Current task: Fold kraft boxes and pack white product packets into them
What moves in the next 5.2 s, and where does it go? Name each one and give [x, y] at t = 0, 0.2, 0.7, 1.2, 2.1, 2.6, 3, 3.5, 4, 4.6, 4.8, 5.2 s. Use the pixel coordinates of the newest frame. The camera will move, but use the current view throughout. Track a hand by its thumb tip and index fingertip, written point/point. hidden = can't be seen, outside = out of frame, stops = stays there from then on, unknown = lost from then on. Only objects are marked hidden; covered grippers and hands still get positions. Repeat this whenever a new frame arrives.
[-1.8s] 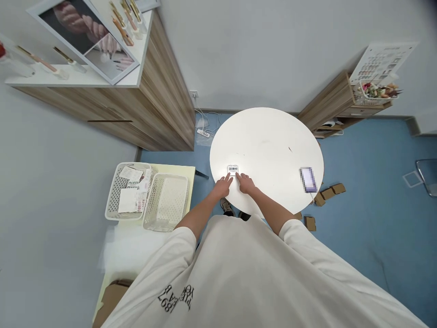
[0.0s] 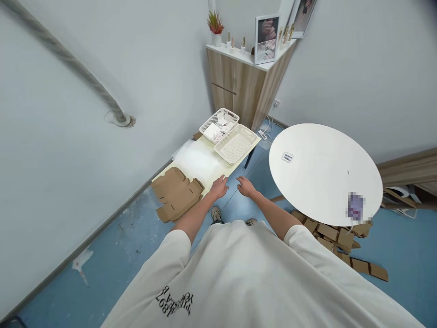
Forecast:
translucent white wrapping sheet: [199, 160] [199, 160] [199, 160] [198, 159] [237, 153] [289, 163] [311, 163] [328, 168] [315, 171] [306, 172] stops
left hand: [225, 187]/[228, 177] [210, 183]/[213, 175] [202, 181]/[205, 176] [199, 174]/[202, 166] [248, 175]/[252, 166] [292, 180]/[296, 174] [309, 175]/[315, 168] [327, 168]/[339, 163] [311, 179]/[317, 176] [300, 180]/[307, 178] [298, 179]/[305, 178] [293, 164]/[298, 160]
right hand: [239, 185]/[236, 178] [225, 184]/[223, 177] [216, 183]/[215, 178] [209, 174]/[210, 167] [256, 164]/[255, 158] [302, 176]/[302, 171] [319, 174]/[319, 170] [337, 172]/[342, 168] [324, 184]/[325, 180] [314, 188]/[313, 182] [313, 189]/[311, 184] [313, 185]/[310, 180]

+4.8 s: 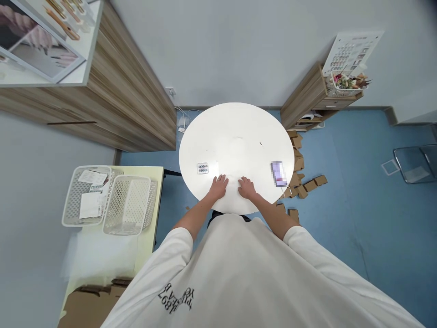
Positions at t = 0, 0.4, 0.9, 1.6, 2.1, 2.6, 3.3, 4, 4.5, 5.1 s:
small white product packet: [203, 169] [203, 167] [203, 168] [232, 168] [233, 169] [232, 170] [232, 169] [235, 170] [232, 176] [232, 175]
left hand: [223, 188]/[229, 180] [209, 178]/[211, 168] [198, 173]/[204, 166] [229, 173]/[233, 166] [230, 174]/[235, 167] [227, 183]/[229, 178] [228, 181]/[235, 177] [229, 175]/[233, 171] [230, 183]/[231, 178] [229, 177]/[230, 176]
right hand: [240, 188]/[237, 182] [237, 185]/[234, 179] [236, 184]/[234, 178] [241, 185]/[238, 180] [241, 183]/[238, 182] [237, 182]/[238, 181] [240, 172]/[241, 173] [242, 175]/[238, 171] [237, 182]/[233, 179] [235, 177]/[233, 174]

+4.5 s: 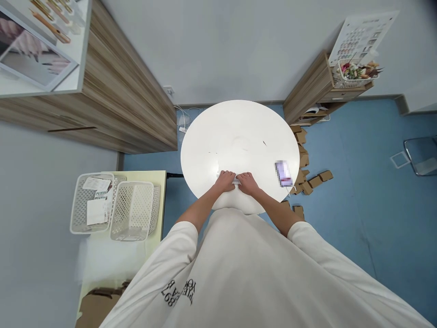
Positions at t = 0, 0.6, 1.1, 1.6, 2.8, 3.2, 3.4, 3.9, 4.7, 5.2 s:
small white product packet: [236, 179] [236, 177] [237, 175] [239, 176] [227, 177] [227, 176] [226, 178] [226, 178] [231, 174] [231, 172]
translucent white wrapping sheet: [235, 170] [235, 170] [235, 171] [234, 170] [226, 171] [226, 170] [226, 171] [226, 171] [231, 169] [230, 167]
left hand: [233, 185]/[235, 180] [232, 179]/[233, 178] [230, 173]/[231, 171] [231, 181]/[234, 176] [227, 192]/[235, 184] [225, 190]/[232, 184] [219, 186]/[218, 179] [224, 180]/[219, 177] [230, 180]/[228, 174] [227, 180]/[228, 173]
right hand: [241, 184]/[236, 181] [239, 179]/[236, 176] [245, 179]/[245, 171] [245, 176]/[249, 172] [237, 178]/[235, 171] [235, 178]/[233, 172] [235, 180]/[231, 174] [234, 180]/[231, 173] [235, 180]/[232, 169] [238, 183]/[232, 176]

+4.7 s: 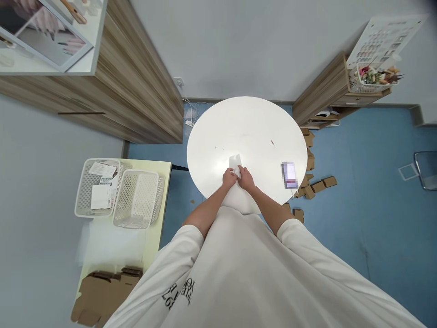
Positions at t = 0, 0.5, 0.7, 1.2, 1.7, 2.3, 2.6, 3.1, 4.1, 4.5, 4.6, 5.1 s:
small white product packet: [236, 171] [236, 169] [236, 170] [237, 172] [236, 176] [233, 167] [234, 168] [235, 169] [203, 162] stops
translucent white wrapping sheet: [236, 166] [236, 164] [235, 165] [237, 168] [236, 173] [233, 167] [234, 168] [235, 169] [203, 162] stops
left hand: [235, 177]/[234, 171] [231, 177]/[234, 170] [231, 182]/[235, 173] [233, 183]/[237, 175] [235, 182]/[236, 178] [232, 181]/[232, 170] [232, 182]/[234, 170] [233, 185]/[235, 172] [199, 177]/[202, 166] [201, 177]/[204, 166] [203, 180]/[206, 168] [217, 207]/[215, 194]
right hand: [240, 178]/[238, 166] [242, 180]/[237, 174] [243, 181]/[237, 174] [241, 187]/[237, 176] [238, 182]/[237, 177] [237, 170]/[238, 165] [239, 170]/[238, 168] [237, 178]/[238, 169] [206, 175]/[205, 164] [213, 175]/[212, 165] [216, 176]/[215, 167] [227, 201]/[224, 192]

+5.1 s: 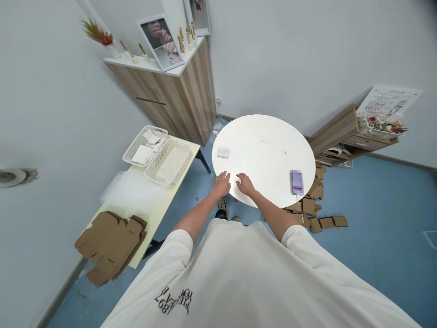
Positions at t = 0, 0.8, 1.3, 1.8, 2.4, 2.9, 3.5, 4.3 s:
brown kraft box blank: [111, 243] [111, 243] [111, 243] [115, 239] [101, 239] [81, 232] [154, 173] [247, 164]
left hand: [229, 184]/[230, 174] [172, 220]/[170, 209] [127, 255]/[122, 247] [119, 261]/[123, 256] [103, 266]/[107, 258] [75, 260]/[80, 244] [155, 204]/[156, 188] [240, 178]/[250, 173]
right hand: [238, 182]/[237, 175] [182, 209]/[179, 203] [135, 240]/[130, 236] [131, 249]/[130, 244] [120, 245]/[124, 243] [96, 233]/[91, 230] [171, 187]/[168, 180] [257, 178]/[254, 173]

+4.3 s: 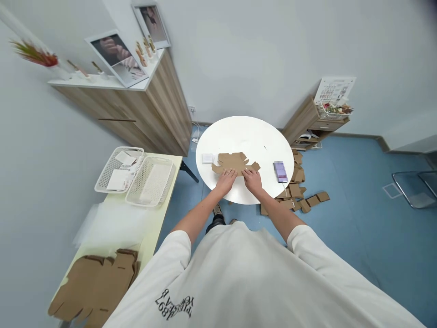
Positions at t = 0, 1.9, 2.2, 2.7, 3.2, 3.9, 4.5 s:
left hand: [230, 180]/[238, 172] [235, 174]/[240, 165] [235, 174]/[240, 166] [235, 174]/[238, 171] [225, 173]/[228, 163] [231, 173]/[232, 163] [230, 175]/[231, 172]
right hand: [246, 176]/[242, 172] [248, 157]/[247, 156] [252, 154]/[250, 159] [242, 173]/[244, 162] [242, 176]/[244, 162] stops

